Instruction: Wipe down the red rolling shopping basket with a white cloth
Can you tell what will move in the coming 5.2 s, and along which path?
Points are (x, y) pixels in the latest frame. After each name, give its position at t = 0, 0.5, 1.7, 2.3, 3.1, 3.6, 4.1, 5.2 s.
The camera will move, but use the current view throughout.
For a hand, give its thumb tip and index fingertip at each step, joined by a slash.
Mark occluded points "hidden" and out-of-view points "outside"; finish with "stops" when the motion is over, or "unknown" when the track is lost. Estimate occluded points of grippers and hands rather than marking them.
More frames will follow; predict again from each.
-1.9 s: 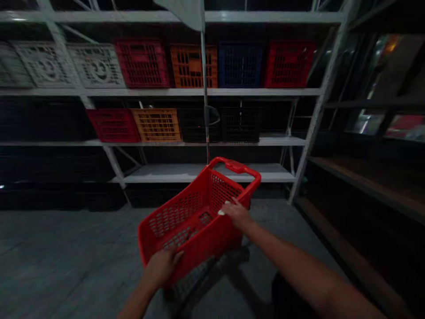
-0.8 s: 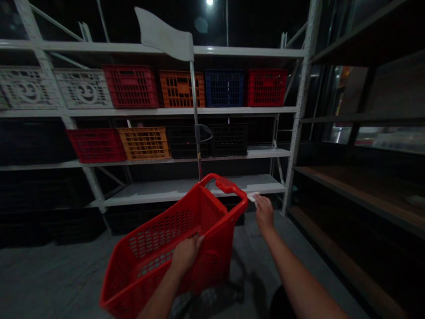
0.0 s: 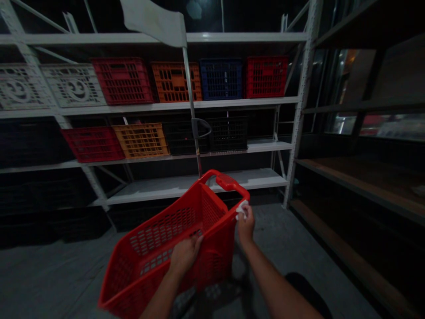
red rolling shopping basket: (181, 241) (177, 241) (167, 247) (165, 249) (167, 245) (167, 244) (167, 246) (161, 248)
white cloth: (242, 210) (230, 220) (226, 200) (219, 215) (220, 223) (225, 187) (220, 206) (211, 204)
left hand: (202, 236)/(198, 245) (193, 241)/(190, 251) (203, 233)/(198, 242) (197, 236)/(194, 245) (196, 235)/(194, 243) (190, 239)/(189, 249) (188, 241)/(188, 253) (181, 251)/(182, 262)
right hand: (242, 212)/(241, 206) (232, 226)/(230, 221) (225, 200)/(226, 202) (222, 214)/(223, 218) (233, 233)/(222, 229) (228, 193)/(224, 187) (213, 203)/(217, 193) (207, 200)/(210, 204)

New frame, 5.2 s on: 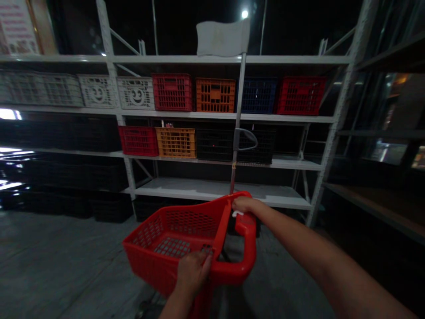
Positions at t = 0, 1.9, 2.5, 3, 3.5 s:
red rolling shopping basket: (190, 245) (206, 239) (199, 235) (200, 235) (192, 234)
white cloth: (237, 213) (248, 233) (249, 216) (240, 217) (230, 219)
left hand: (208, 254)/(207, 266) (196, 245)/(196, 255) (179, 244)/(184, 245) (218, 235)/(205, 239) (204, 238)/(188, 235)
right hand: (234, 208)/(236, 212) (246, 243)/(249, 227) (246, 210)/(242, 214) (205, 268)/(196, 267) (232, 222)/(228, 210)

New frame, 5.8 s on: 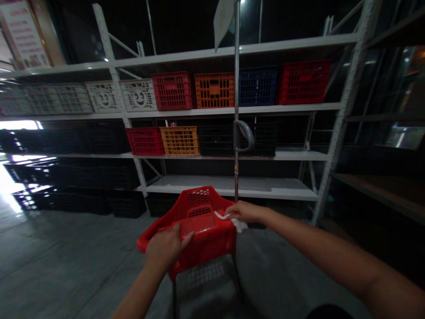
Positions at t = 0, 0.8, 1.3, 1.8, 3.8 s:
red rolling shopping basket: (195, 227) (201, 226) (205, 225) (207, 226) (213, 237)
white cloth: (232, 221) (239, 229) (237, 213) (248, 201) (220, 221)
left hand: (191, 232)/(178, 225) (196, 229)/(182, 228) (201, 227)/(186, 228) (202, 225)/(188, 226) (206, 245)/(205, 237)
right hand: (234, 218)/(230, 220) (237, 213)/(239, 216) (246, 225)/(237, 220) (246, 202)/(243, 201) (218, 219)/(220, 217)

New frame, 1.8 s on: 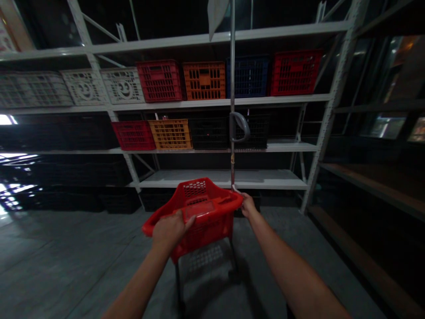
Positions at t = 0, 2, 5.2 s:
red rolling shopping basket: (197, 217) (203, 225) (220, 223)
white cloth: (238, 192) (209, 212) (193, 209)
left hand: (192, 217)/(179, 218) (195, 234)/(194, 227) (182, 231)/(176, 240)
right hand: (235, 193)/(233, 193) (207, 210)/(210, 208) (190, 208)/(188, 213)

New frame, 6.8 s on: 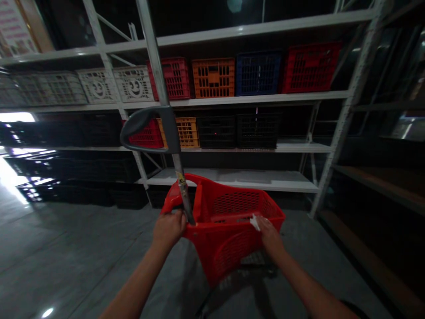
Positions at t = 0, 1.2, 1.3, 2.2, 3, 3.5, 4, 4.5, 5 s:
white cloth: (255, 222) (244, 220) (223, 220) (263, 233) (227, 308) outside outside (232, 302) (232, 293)
left hand: (185, 214)/(181, 218) (178, 208)/(172, 213) (179, 209)/(172, 215) (160, 223)/(153, 213) (227, 309)/(225, 310) outside outside (236, 291)/(231, 289) (224, 282)/(220, 291)
right hand: (264, 231)/(253, 217) (249, 229)/(243, 216) (226, 228)/(221, 215) (273, 241)/(264, 226) (238, 211)/(243, 214) (217, 204)/(220, 205) (222, 207)/(223, 209) (231, 279)/(227, 266) (237, 280)/(236, 285)

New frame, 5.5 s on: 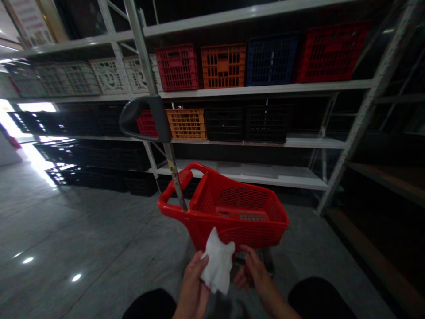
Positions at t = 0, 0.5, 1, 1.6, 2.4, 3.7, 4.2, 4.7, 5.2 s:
red rolling shopping basket: (226, 211) (226, 211) (226, 211) (225, 215) (227, 213) (224, 212) (218, 210) (212, 209) (206, 208)
white cloth: (218, 261) (222, 285) (220, 271) (247, 206) (209, 213) (195, 208) (267, 224) (243, 242) (249, 220)
left hand: (210, 257)/(210, 255) (215, 270)/(215, 259) (212, 267)/(210, 273) (173, 211)/(167, 204) (184, 209)/(178, 204) (181, 204)/(171, 197) unknown
right hand: (247, 252)/(240, 246) (228, 270)/(223, 263) (233, 281)/(225, 261) (252, 221)/(242, 205) (216, 224)/(207, 209) (199, 217)/(195, 204) (272, 233)/(260, 221) (249, 254)/(239, 239) (252, 229)/(243, 219)

